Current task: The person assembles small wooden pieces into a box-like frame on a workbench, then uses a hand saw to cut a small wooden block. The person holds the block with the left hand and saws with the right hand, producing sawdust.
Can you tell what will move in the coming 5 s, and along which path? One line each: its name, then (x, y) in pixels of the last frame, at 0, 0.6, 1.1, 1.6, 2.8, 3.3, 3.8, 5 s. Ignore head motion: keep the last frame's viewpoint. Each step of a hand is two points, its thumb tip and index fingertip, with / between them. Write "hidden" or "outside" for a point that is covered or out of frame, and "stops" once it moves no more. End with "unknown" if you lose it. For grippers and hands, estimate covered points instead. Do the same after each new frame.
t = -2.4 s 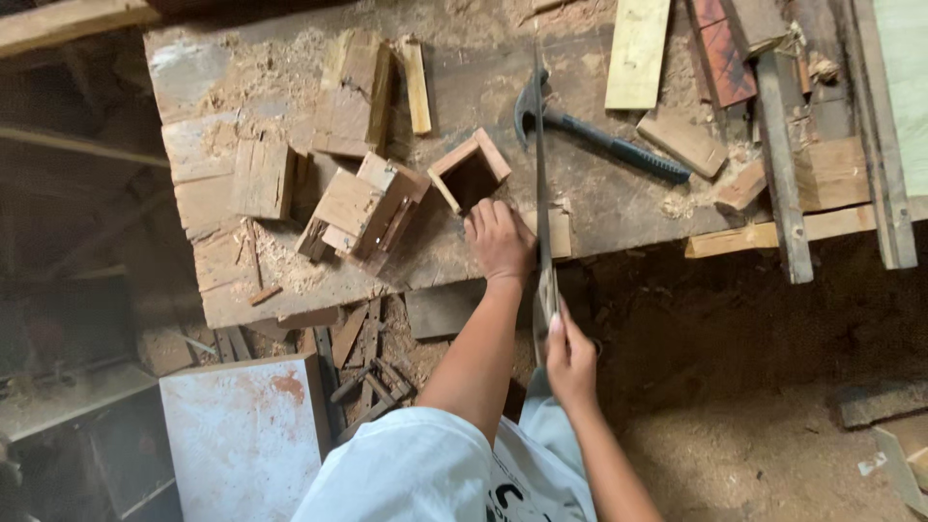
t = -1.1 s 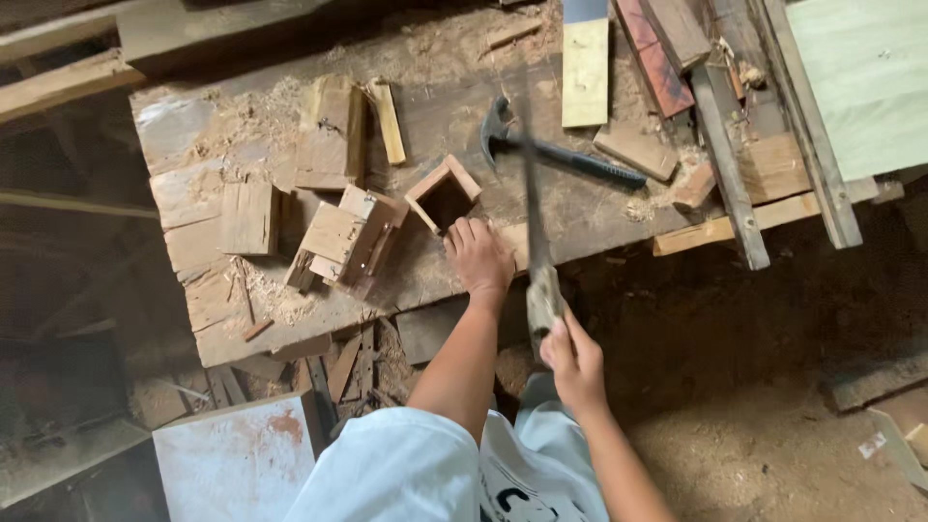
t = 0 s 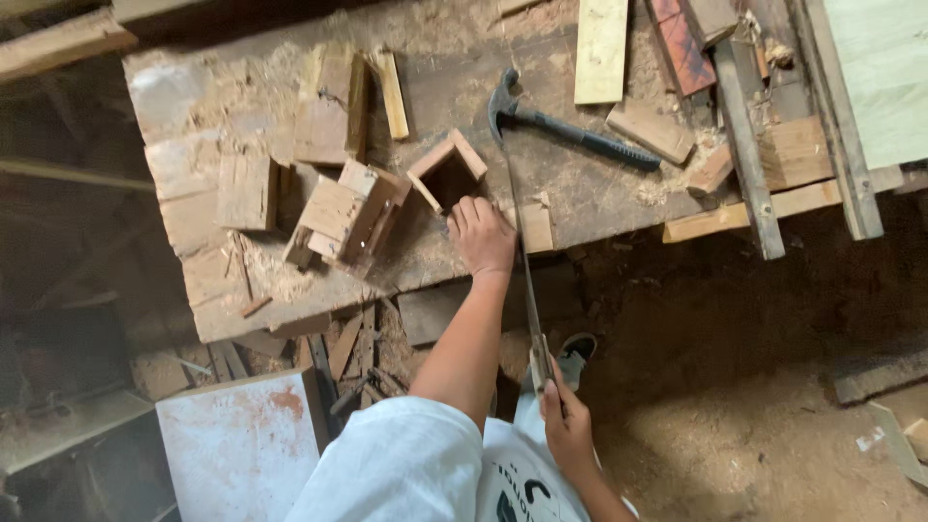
hand saw: (526, 276) (511, 185) (528, 277) (537, 213) (533, 296) (519, 205) (511, 198) (528, 291)
right hand: (550, 390)/(549, 361) (539, 282)/(536, 257) (548, 365)/(550, 336) (562, 361)/(565, 328) (561, 415)/(563, 390) (549, 313)/(547, 284) (542, 300)/(539, 275) (554, 390)/(556, 363)

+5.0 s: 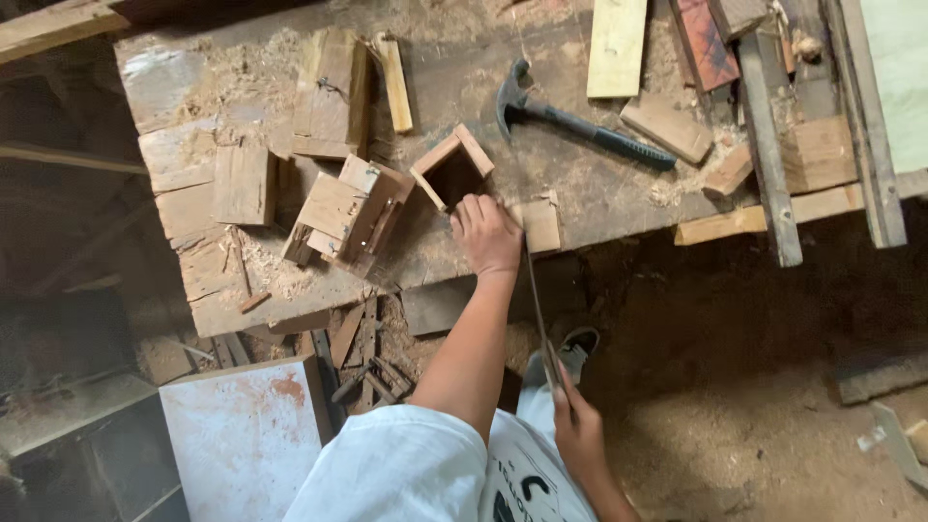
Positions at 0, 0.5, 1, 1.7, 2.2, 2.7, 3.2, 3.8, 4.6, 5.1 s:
hand saw: (534, 287) (535, 198) (515, 188) (542, 310) (517, 173) (513, 177) (522, 209) (543, 266) (521, 197) (546, 293)
right hand: (559, 389)/(561, 361) (568, 333)/(565, 300) (544, 281)/(540, 255) (572, 433)/(575, 403) (551, 285)/(547, 254) (541, 284)/(541, 256) (546, 312)/(548, 284) (573, 403)/(573, 373) (548, 313)/(550, 284) (585, 436)/(583, 405)

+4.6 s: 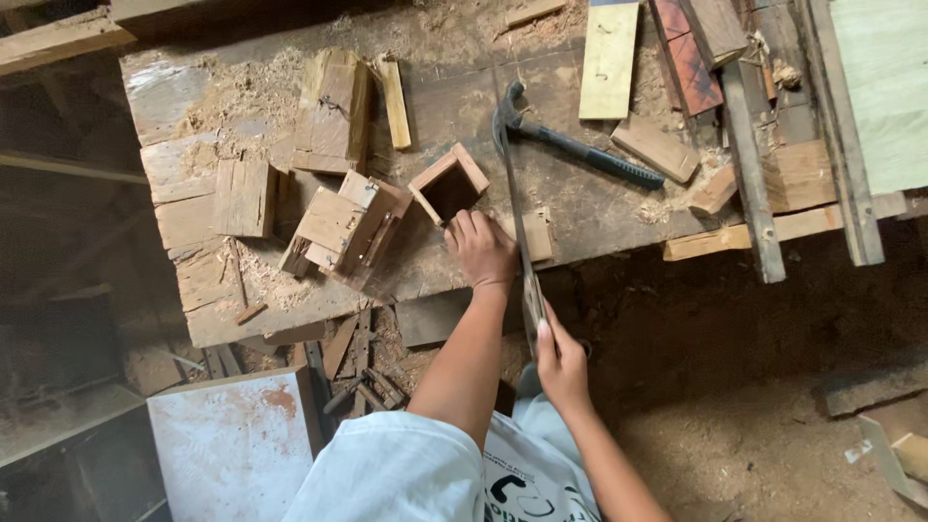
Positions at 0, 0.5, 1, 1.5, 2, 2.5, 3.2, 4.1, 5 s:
hand saw: (516, 210) (541, 304) (512, 188) (526, 275) (543, 263) (510, 189) (543, 322) (514, 194) (515, 206)
right hand: (542, 324)/(544, 296) (578, 447)/(576, 416) (546, 297)/(539, 269) (550, 376)/(552, 347) (571, 390)/(571, 356) (541, 297)/(537, 270) (583, 450)/(583, 424) (545, 299)/(539, 271) (540, 313)/(539, 287)

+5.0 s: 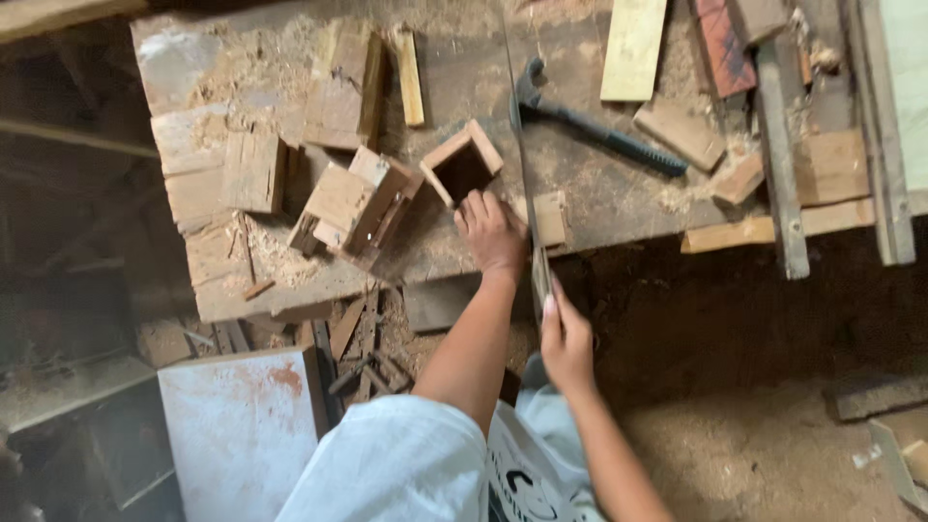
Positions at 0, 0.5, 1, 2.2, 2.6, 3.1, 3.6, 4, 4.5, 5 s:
hand saw: (528, 188) (545, 303) (532, 206) (544, 311) (537, 206) (517, 162) (532, 274) (550, 271) (527, 175) (527, 185)
right hand: (550, 301)/(550, 274) (582, 441)/(582, 420) (563, 313)/(560, 282) (580, 448)/(580, 421) (570, 340)/(567, 309) (544, 285)/(542, 256) (563, 402)/(561, 379) (565, 400)/(565, 369) (555, 299)/(554, 269) (544, 288)/(546, 258)

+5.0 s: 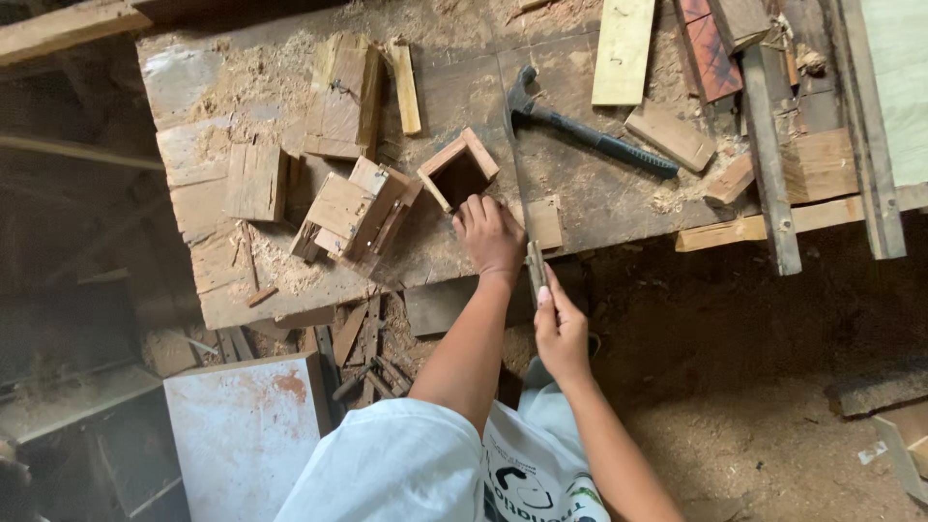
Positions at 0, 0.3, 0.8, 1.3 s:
hand saw: (522, 196) (524, 220) (535, 322) (526, 192)
right hand: (542, 295)/(543, 266) (537, 317)/(542, 290) (558, 457)/(560, 428) (553, 325)/(550, 294)

